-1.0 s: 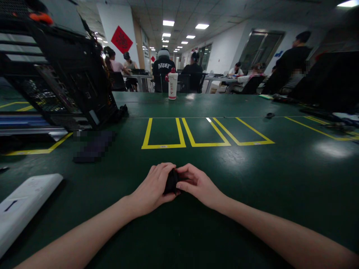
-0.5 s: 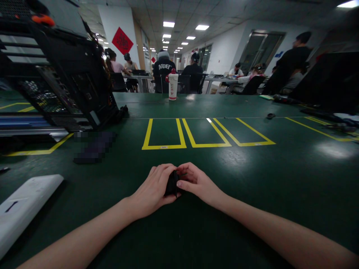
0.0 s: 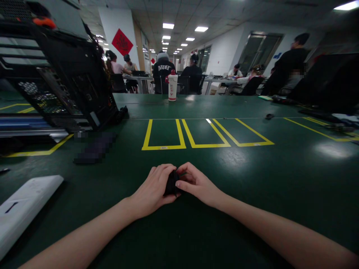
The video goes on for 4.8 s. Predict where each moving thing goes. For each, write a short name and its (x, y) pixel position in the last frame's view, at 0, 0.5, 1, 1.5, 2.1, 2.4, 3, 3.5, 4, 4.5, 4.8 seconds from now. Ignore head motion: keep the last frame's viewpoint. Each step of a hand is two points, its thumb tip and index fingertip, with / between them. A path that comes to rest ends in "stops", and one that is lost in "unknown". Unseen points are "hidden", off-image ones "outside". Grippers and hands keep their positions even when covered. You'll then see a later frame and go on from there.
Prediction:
right hand: (176, 185)/(176, 175) (177, 185)/(176, 176) (177, 185)/(176, 175) (177, 185)/(176, 176) (177, 185)/(176, 175) (179, 192)/(176, 177) (179, 192)/(176, 178) (178, 191)/(174, 177) (179, 192)/(176, 177) (178, 186)/(174, 176) (180, 184)/(175, 178)

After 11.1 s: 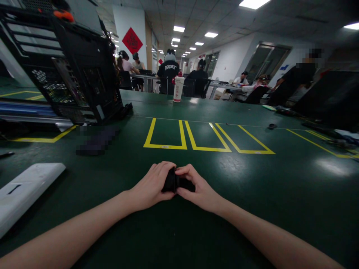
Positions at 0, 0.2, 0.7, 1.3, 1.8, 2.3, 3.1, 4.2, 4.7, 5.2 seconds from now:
right hand: (178, 190)/(176, 175) (178, 183)/(176, 173) (178, 182)/(176, 173) (178, 184)/(175, 172) (178, 185)/(175, 172) (180, 192)/(177, 176) (178, 186)/(176, 173) (177, 183)/(177, 175) (177, 187)/(175, 176) (177, 187)/(174, 174)

